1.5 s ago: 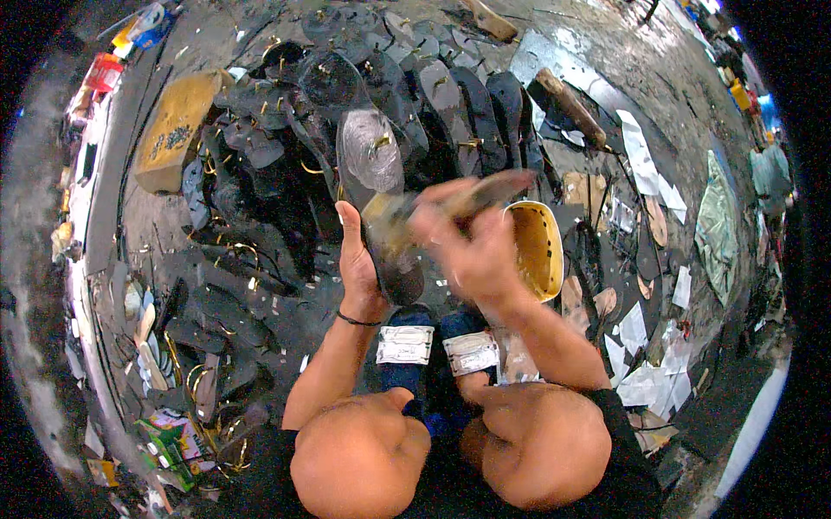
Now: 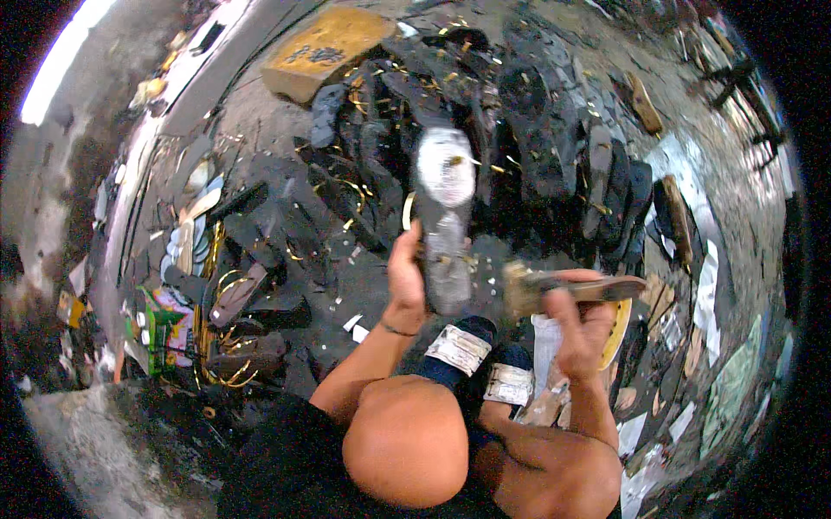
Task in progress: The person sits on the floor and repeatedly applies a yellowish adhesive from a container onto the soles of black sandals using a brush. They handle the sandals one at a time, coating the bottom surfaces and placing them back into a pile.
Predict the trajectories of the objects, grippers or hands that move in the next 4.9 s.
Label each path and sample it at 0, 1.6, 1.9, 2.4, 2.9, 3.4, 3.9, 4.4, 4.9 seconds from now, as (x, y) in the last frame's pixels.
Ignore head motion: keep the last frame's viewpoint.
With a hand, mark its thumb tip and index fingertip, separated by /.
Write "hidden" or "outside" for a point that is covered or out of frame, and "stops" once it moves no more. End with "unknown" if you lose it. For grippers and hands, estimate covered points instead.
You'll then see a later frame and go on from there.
wooden-handled glue brush: (571, 289) (571, 266) (558, 283) (590, 265) (603, 267) (538, 270) (589, 253) (565, 285) (591, 299)
black sandal with gold straps: hidden (507, 291) (515, 291) (529, 281) (489, 305) (529, 210) (518, 201) (505, 186) (346, 46)
left hand: (413, 224)/(447, 221) (489, 237)/(512, 242) (492, 239)/(514, 245) (488, 224)/(510, 228) (466, 278)/(498, 308) (490, 197)/(536, 225) (487, 191)/(533, 220) (472, 185)/(506, 193) (339, 67)/(355, 61)
right hand: (548, 296)/(556, 278) (552, 270)/(563, 259) (544, 274)/(555, 269) (589, 254)/(595, 249) (603, 261)/(593, 258) (530, 278)/(534, 264) (555, 261)/(563, 259) (545, 287)/(549, 276) (575, 298)/(577, 292)

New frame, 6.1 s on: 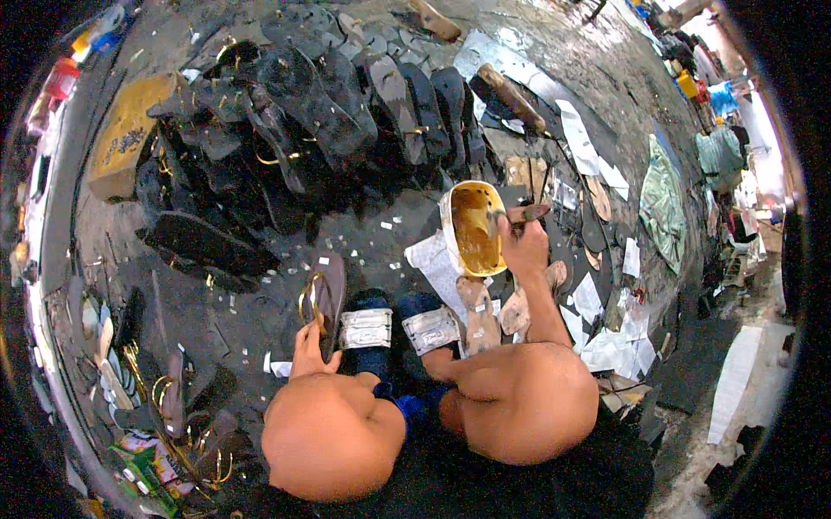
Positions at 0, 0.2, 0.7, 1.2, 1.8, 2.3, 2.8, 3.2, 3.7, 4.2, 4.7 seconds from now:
wooden-handled glue brush: (522, 215) (519, 272) (377, 185) (398, 208) (410, 188) (414, 162) (359, 234) (409, 178) (504, 183) (540, 206) (591, 256)
black sandal with gold straps: (322, 301) (326, 295) (344, 252) (361, 250) (325, 216) (339, 187) (328, 176) (329, 182) (209, 297) (156, 299) (160, 282)
left hand: (331, 351)/(313, 320) (353, 318)/(329, 286) (306, 220)/(331, 210) (312, 217)/(336, 210) (289, 225)/(342, 220) (298, 180)/(358, 182) (285, 190)/(338, 196) (302, 181)/(358, 181) (214, 312)/(215, 296) (172, 282)/(167, 290) (154, 314)/(150, 310)
right hand: (494, 229)/(507, 229) (506, 297)/(519, 285) (364, 195)/(372, 183) (378, 203)/(384, 189) (387, 197)/(384, 193) (370, 193)/(374, 185) (347, 233)/(352, 218) (388, 199)/(389, 192) (486, 183)/(482, 177) (549, 205)/(549, 210) (577, 246)/(575, 248)

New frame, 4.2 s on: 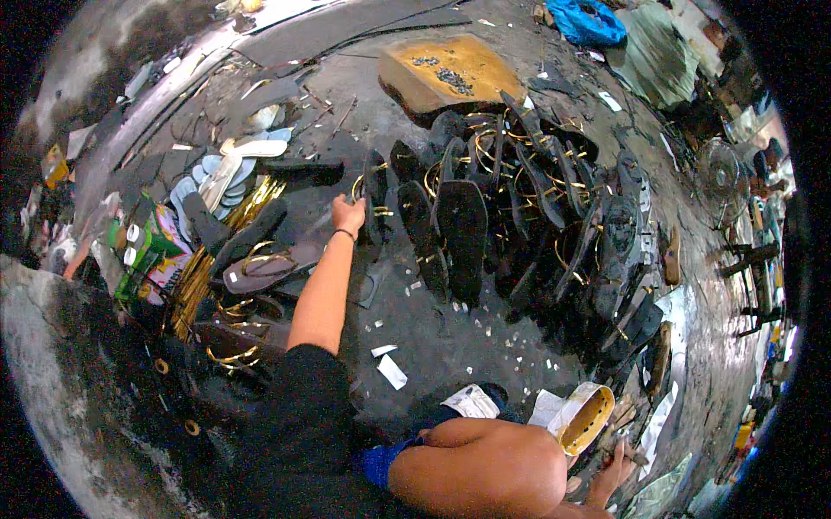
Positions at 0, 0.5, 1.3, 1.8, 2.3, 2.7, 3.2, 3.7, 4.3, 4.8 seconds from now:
wooden-handled glue brush: (628, 452) (605, 504) (607, 447) (588, 462) (622, 373) (630, 388) (635, 388) (593, 376) (611, 380) (596, 387)
black sandal with gold straps: (374, 197) (403, 198) stops
black sandal with gold straps: (303, 173) (315, 174) (495, 366) (511, 355) (571, 376) (585, 374) (527, 391) (609, 341) (608, 332) (599, 337)
left hand: (390, 202)/(378, 199) (349, 195)/(348, 188) (450, 368)/(456, 347) (497, 381)/(515, 356) (569, 332)/(581, 342) (576, 334)/(590, 347) (529, 351)/(539, 378) (589, 309)/(600, 342) (593, 299)/(600, 323) (571, 300)/(584, 319)
right hand: (633, 456)/(628, 458) (607, 491)/(603, 491) (592, 442)/(597, 449) (580, 460)/(577, 455) (615, 373)/(623, 368) (618, 384)/(621, 383) (632, 382)/(624, 375) (591, 381)/(592, 372) (609, 373)/(613, 368) (591, 385)/(592, 378)

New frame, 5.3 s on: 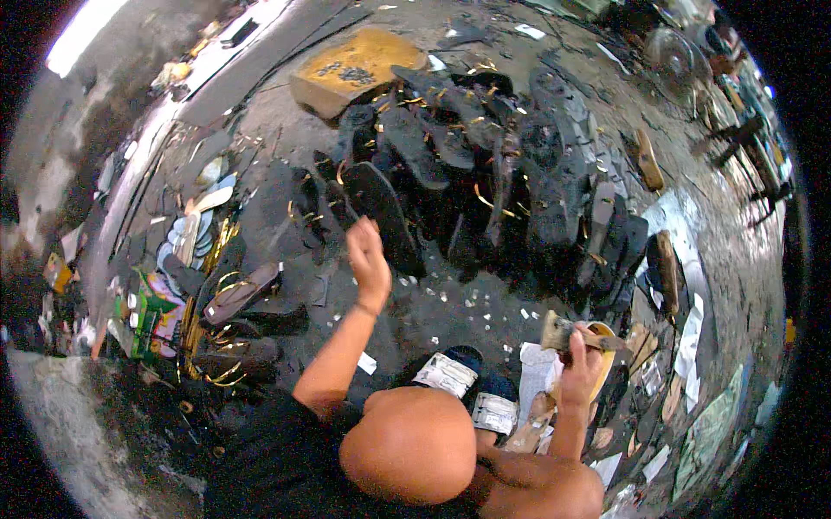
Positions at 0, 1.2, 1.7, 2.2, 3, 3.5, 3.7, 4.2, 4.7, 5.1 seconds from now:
wooden-handled glue brush: (584, 337) (607, 399) (599, 361) (582, 411) (569, 325) (593, 311) (557, 310) (580, 304) (569, 306) (614, 334)
black sandal with gold straps: (243, 293) (245, 281) (480, 321) (492, 330) (527, 325) (479, 334) (520, 267) (531, 257) (522, 256) (489, 177)
left hand: (382, 232)/(383, 222) (282, 277)/(281, 272) (409, 352)/(425, 332) (488, 350)/(496, 319) (510, 277)/(524, 284) (455, 303)/(487, 329) (494, 251)/(523, 275) (501, 232)/(535, 259) (499, 236)/(540, 265) (468, 176)/(496, 177)
right hand: (579, 336)/(577, 327) (607, 392)/(604, 388) (602, 363)/(608, 365) (562, 411)/(563, 413) (561, 313)/(573, 306) (595, 302)/(585, 299) (552, 308)/(554, 300) (558, 304)/(561, 296) (545, 309)/(550, 305) (590, 327)/(592, 320)

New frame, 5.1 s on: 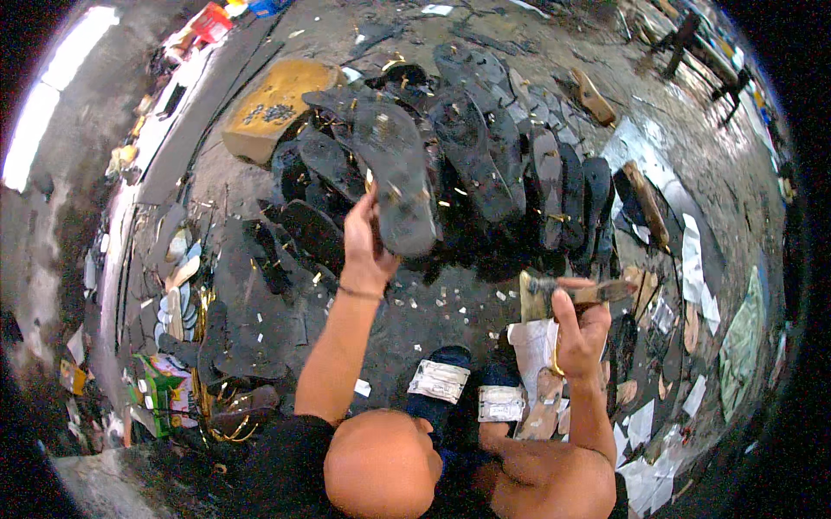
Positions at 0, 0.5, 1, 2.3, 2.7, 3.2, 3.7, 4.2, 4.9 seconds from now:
wooden-handled glue brush: (578, 295) (599, 311) (613, 333) (515, 285) (504, 285) (517, 293) (533, 278) (521, 271) (547, 272)
black sandal with gold straps: (395, 178) (368, 149) (345, 125) stops
black sandal with gold straps: hidden hidden (235, 391) (440, 323) (454, 328) (431, 346) (440, 295) (452, 245) (450, 243)
left hand: (371, 187)/(400, 176) (327, 297)/(313, 286) (260, 365)/(236, 383) (426, 272)/(454, 266) (433, 270)/(465, 268) (423, 291)/(450, 300) (407, 285)/(450, 293) (422, 232)/(478, 246) (416, 235)/(464, 242)
right hand: (547, 297)/(549, 287) (588, 309)/(591, 308) (602, 333)/(610, 330) (492, 293)/(500, 278) (484, 297)/(491, 284) (511, 282)/(500, 277) (508, 274)/(504, 265) (492, 277)/(498, 267) (506, 281)/(514, 273)

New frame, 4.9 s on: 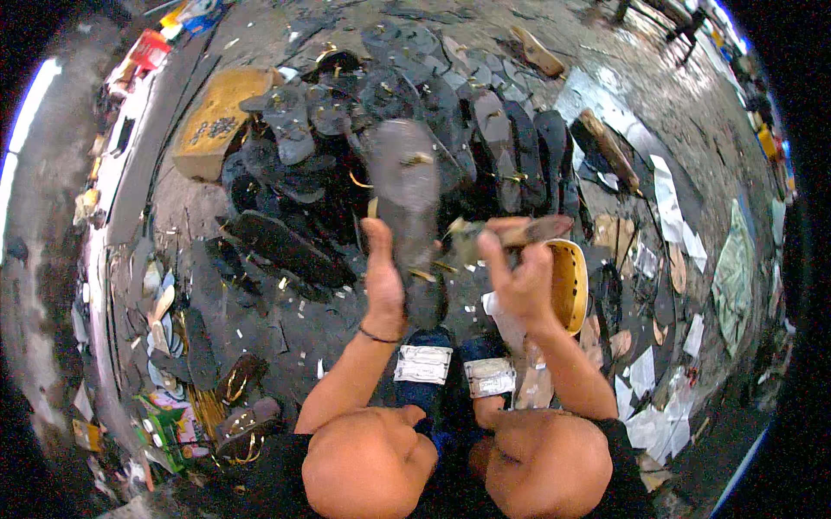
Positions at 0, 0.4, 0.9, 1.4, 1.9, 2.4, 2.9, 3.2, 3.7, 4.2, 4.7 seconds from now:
wooden-handled glue brush: (510, 235) (543, 259) (595, 273) (588, 312) (571, 315) (556, 302) (536, 286) (501, 246) (491, 263) (478, 257) (460, 264)
black sandal with gold straps: (409, 221) (351, 89) (328, 101) (307, 112) (289, 123) stops
black sandal with gold straps: (241, 379) (241, 379) (241, 379) (343, 326) (384, 308) (389, 303) (396, 292) (428, 297) (435, 278) (425, 284) (411, 227)
left hand: (368, 219)/(420, 217) (325, 101)/(346, 83) (281, 335)/(259, 315) (347, 347)/(366, 334) (407, 327)/(384, 307) (388, 320)/(372, 313) (424, 298)/(397, 270) (405, 254)/(430, 250) (398, 245)/(431, 243) (385, 256)/(424, 257) (375, 221)/(409, 221)
right hand: (467, 251)/(475, 241) (522, 261)/(527, 250) (584, 268)/(593, 266) (584, 312)/(597, 313) (557, 326)/(557, 323) (543, 305)/(537, 298) (520, 289)/(517, 280) (472, 258)/(479, 242) (472, 259)/(481, 247) (474, 254)/(471, 249) (444, 265)/(449, 256)

